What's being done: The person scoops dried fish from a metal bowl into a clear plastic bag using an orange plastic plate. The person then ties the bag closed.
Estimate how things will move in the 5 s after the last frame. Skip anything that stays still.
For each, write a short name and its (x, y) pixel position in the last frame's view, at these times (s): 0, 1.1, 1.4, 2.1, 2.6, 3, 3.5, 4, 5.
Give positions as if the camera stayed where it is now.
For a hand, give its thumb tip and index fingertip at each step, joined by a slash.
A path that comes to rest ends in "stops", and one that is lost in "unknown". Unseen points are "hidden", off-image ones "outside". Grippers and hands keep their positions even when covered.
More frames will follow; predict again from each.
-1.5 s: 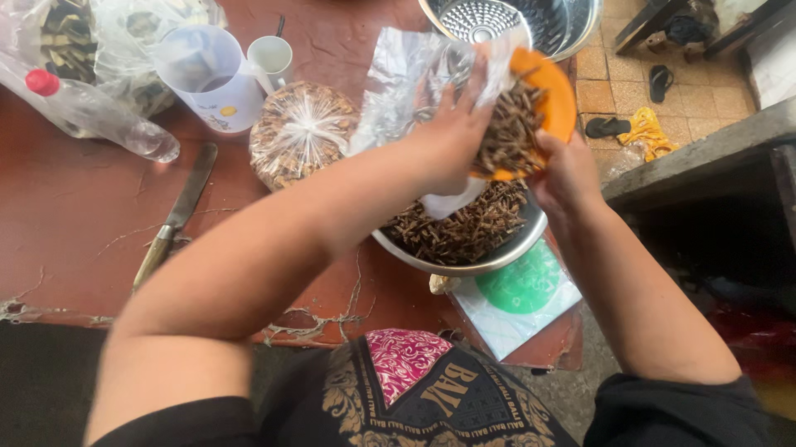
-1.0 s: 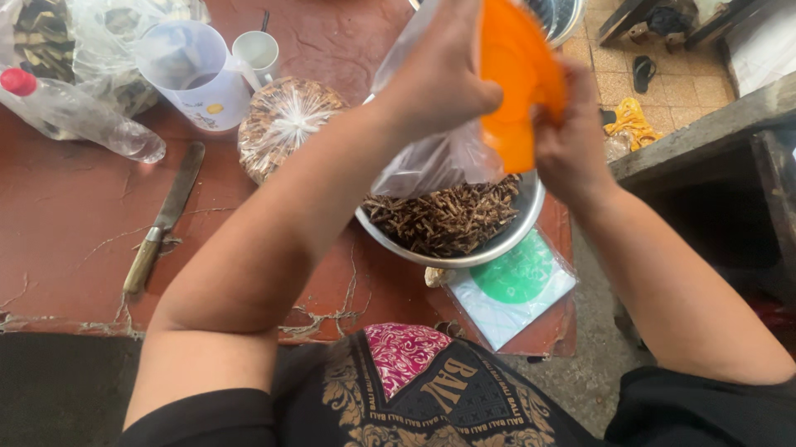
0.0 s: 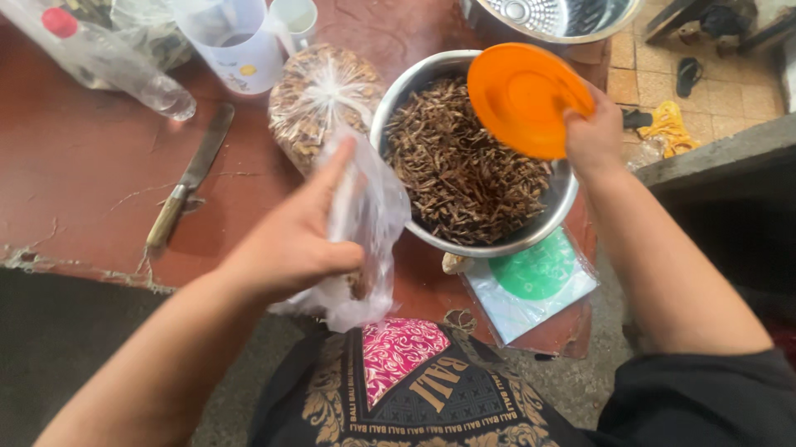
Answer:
orange plastic plate: (529, 99) (480, 161) (499, 155) (449, 151) (507, 89) (470, 133) (547, 103) (523, 76) (514, 130)
open clear plastic bag: (357, 236) (333, 229) (315, 224) (300, 216) stops
metal bowl of dried fish: (473, 155) (473, 155) (473, 155) (474, 162) (475, 159) (480, 157) (482, 151) (487, 147) (490, 146)
left hand: (356, 252)/(352, 137) (286, 216)/(282, 155) (278, 201)/(267, 159) (416, 242)/(422, 240) (416, 240)/(420, 239) (420, 235)/(425, 230) (420, 231)/(423, 231) (423, 227)/(428, 225) (428, 221)/(433, 213)
right hand: (567, 112)/(562, 79) (509, 201)/(463, 200) (542, 164)/(505, 163) (462, 190)/(429, 192) (553, 116)/(520, 95) (483, 165)/(451, 153) (587, 122)/(582, 86) (556, 71)/(559, 56) (535, 137)/(533, 119)

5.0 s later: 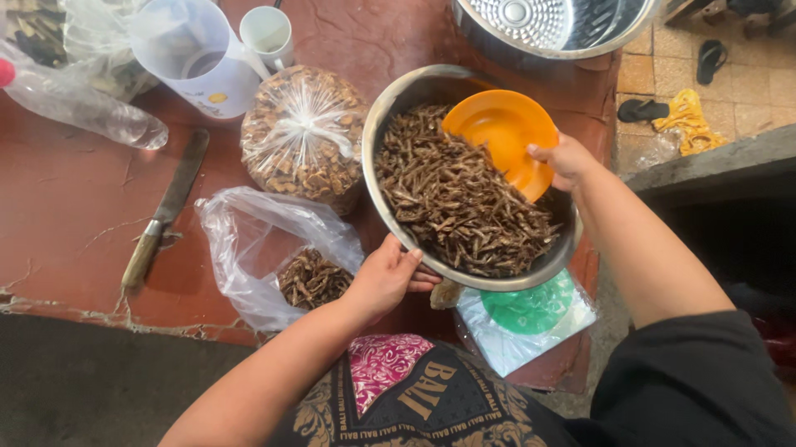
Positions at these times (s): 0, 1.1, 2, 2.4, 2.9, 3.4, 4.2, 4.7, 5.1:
orange plastic plate: (502, 140) (500, 135) (494, 143) (486, 148) (487, 152) (489, 158) (508, 151) (493, 136) (442, 160)
open clear plastic bag: (281, 257) (281, 257) (281, 257) (281, 257) (281, 257) (281, 257) (281, 257) (305, 244) (301, 245)
left hand: (417, 252)/(422, 242) (414, 253)/(419, 246) (416, 250)/(421, 240) (416, 248)/(420, 240) (415, 248)/(418, 242) (402, 262)/(407, 256) (343, 297)/(326, 282) (318, 291)/(297, 247) (321, 281)/(280, 233)
right hand: (525, 147)/(521, 128) (520, 152)/(515, 138) (526, 138)/(517, 134) (516, 144)/(510, 138) (510, 149)/(504, 144) (526, 146)/(517, 142) (548, 142)/(538, 139) (536, 133)/(525, 128) (486, 144)/(474, 140)

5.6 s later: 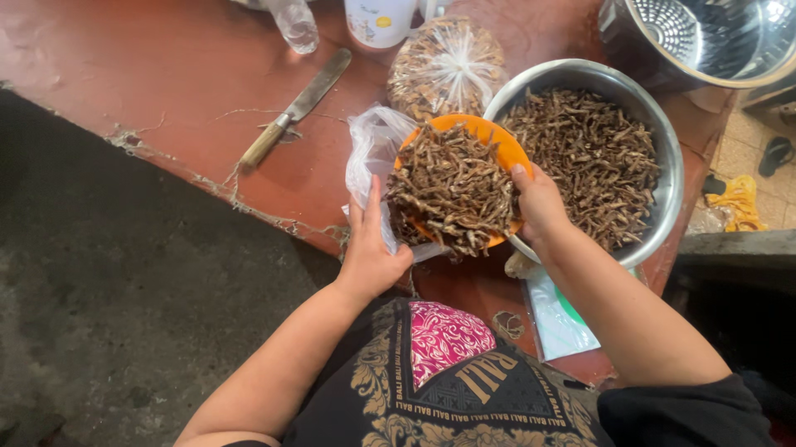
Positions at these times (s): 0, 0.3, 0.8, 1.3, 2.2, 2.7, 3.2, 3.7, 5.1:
orange plastic plate: (463, 180) (449, 171) (424, 186) (416, 187) (528, 200) (756, 203) (656, 151) (716, 179) (652, 230)
open clear plastic bag: (383, 180) (381, 186) (387, 198) (396, 197) (491, 203) (528, 202) (454, 208) (447, 216) (446, 224)
left hand: (403, 248)/(371, 176) (402, 242)/(363, 169) (398, 228)/(371, 161) (389, 232)/(371, 171) (443, 229)/(450, 160) (492, 230)/(505, 193) (478, 173)/(467, 165) (475, 173)/(476, 151) (479, 184)/(481, 153)
right hand: (517, 165)/(507, 159) (498, 167)/(492, 160) (433, 225)/(443, 186) (423, 230)/(441, 184) (551, 234)/(553, 199) (736, 230)/(777, 201) (649, 203)/(678, 161) (700, 226)/(751, 177) (684, 235)/(689, 224)

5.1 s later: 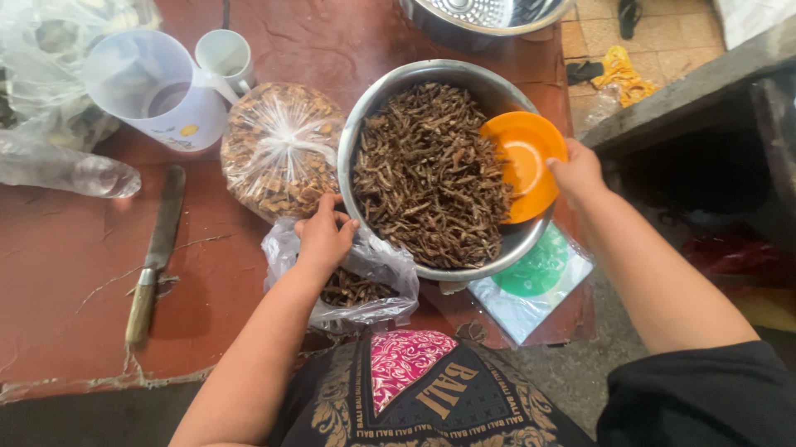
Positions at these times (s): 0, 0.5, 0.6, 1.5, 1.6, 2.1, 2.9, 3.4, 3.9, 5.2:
orange plastic plate: (522, 166) (501, 164) (497, 167) (493, 166) (494, 169) (501, 167) (492, 165) (466, 154) (351, 180) (433, 100)
open clear plastic bag: (346, 276) (343, 276) (343, 277) (345, 277) (345, 279) (345, 278) (329, 265) (332, 259) (323, 271) (317, 269)
left hand: (355, 222)/(340, 197) (352, 223)/(339, 197) (352, 223)/(339, 198) (353, 225)/(339, 199) (353, 226)/(339, 201) (343, 223)/(338, 199) (307, 294)/(284, 262) (292, 298)/(265, 259) (283, 298)/(255, 246) (273, 302)/(243, 253)
right hand: (546, 157)/(545, 145) (522, 160)/(519, 149) (519, 159)/(516, 148) (504, 172)/(501, 162) (506, 174)/(501, 165) (521, 177)/(518, 167) (531, 180)/(524, 172) (507, 164)/(500, 151) (390, 170)/(380, 162) (478, 113)/(473, 74)

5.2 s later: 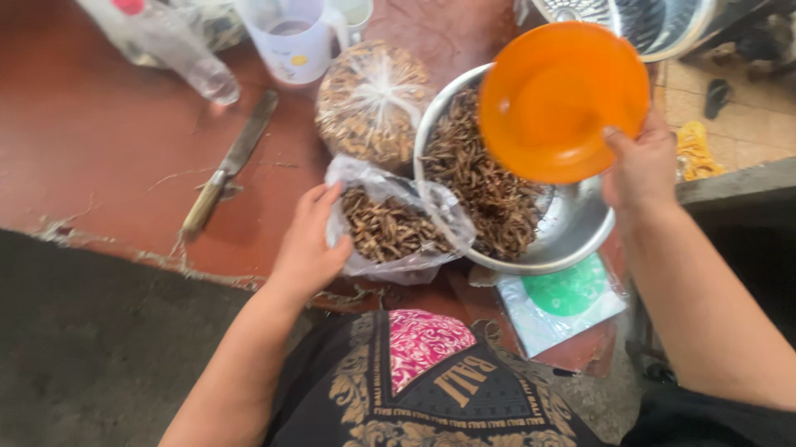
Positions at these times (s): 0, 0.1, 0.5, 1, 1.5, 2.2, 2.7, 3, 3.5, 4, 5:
orange plastic plate: (563, 102) (589, 97) (525, 86) (532, 179) (531, 120) (581, 100) (559, 98) (550, 116) (527, 130) (518, 143) (540, 162)
open clear plastic bag: (396, 223) (394, 223) (384, 233) (380, 230) (375, 234) (371, 232) (369, 233) (366, 225) (373, 214) (376, 216) (374, 230)
left hand: (346, 239)/(336, 185) (345, 241)/(330, 188) (422, 257)/(424, 214) (442, 258)/(472, 219) (444, 260)/(444, 254) (423, 238)/(424, 236) (417, 216)/(409, 216) (416, 204)/(404, 202) (429, 198)/(414, 196) (437, 201)/(423, 199) (421, 218)/(415, 192)
right hand: (604, 128)/(616, 88) (623, 123)/(634, 83) (553, 95)/(538, 80) (550, 216)/(509, 199) (547, 132)/(525, 121) (620, 126)/(607, 94) (600, 84)/(599, 69) (588, 98)/(590, 91) (554, 118)/(546, 123) (545, 136)/(536, 146) (593, 159)/(585, 167)

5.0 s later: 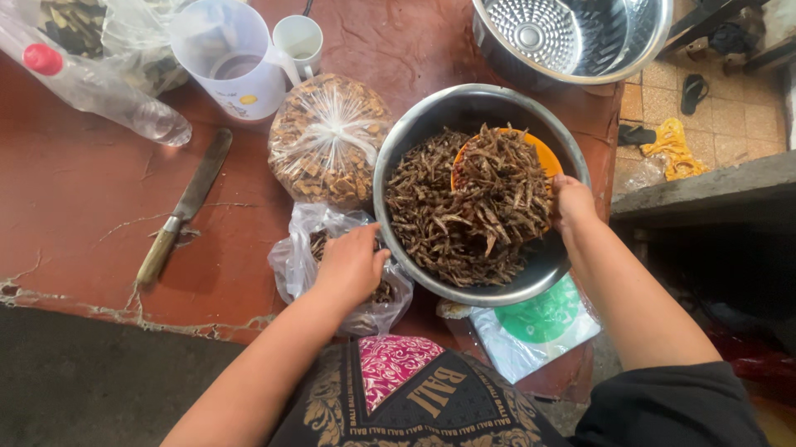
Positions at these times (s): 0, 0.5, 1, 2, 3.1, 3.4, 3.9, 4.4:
orange plastic plate: (507, 180) (512, 182) (509, 175) (504, 170) (476, 134) (414, 136) (395, 180) (390, 199)
open clear plastic bag: (340, 269) (341, 266) (342, 262) (374, 267) (379, 263) (380, 258) (379, 260) (377, 265)
left hand: (385, 253)/(377, 227) (279, 271)/(269, 233) (369, 253)/(376, 244) (348, 275)/(317, 251) (318, 238)/(315, 246) (316, 224)/(314, 229) (295, 217)/(292, 218) (296, 208)/(294, 206)
right hand: (558, 174)/(551, 182) (562, 183)/(553, 181) (556, 178)/(544, 177) (552, 176)/(541, 174) (530, 127)/(514, 123) (471, 118)/(449, 116) (444, 148)/(441, 162) (430, 161)/(425, 175)

